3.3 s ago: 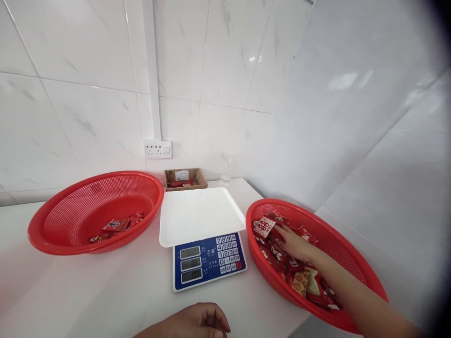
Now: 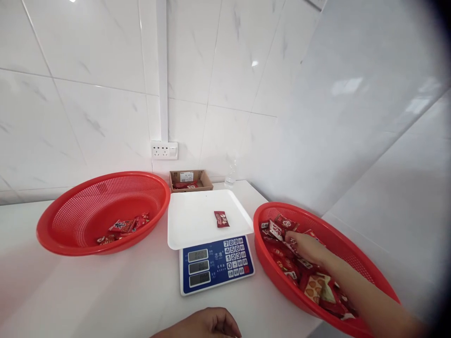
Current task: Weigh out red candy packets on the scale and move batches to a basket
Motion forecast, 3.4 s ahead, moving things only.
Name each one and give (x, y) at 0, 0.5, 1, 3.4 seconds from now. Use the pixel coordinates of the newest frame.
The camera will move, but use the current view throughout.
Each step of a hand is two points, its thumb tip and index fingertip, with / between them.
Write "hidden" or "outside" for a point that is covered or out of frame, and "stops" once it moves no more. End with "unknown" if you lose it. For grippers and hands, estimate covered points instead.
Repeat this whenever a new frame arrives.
red and yellow snack packet: (320, 288) (320, 288) (305, 282) (203, 215)
white and red candy packet: (277, 231) (302, 233) (276, 242) (276, 242)
right hand: (295, 247)/(286, 245) (304, 225)/(304, 218) (315, 297)/(293, 259) (316, 258)/(317, 246)

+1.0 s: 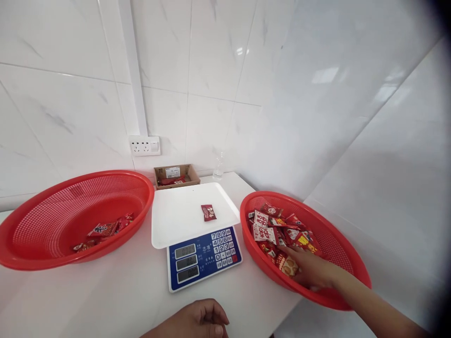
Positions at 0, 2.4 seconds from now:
red and yellow snack packet: (288, 265) (189, 211)
right hand: (297, 277)/(278, 244) (298, 241)/(299, 229)

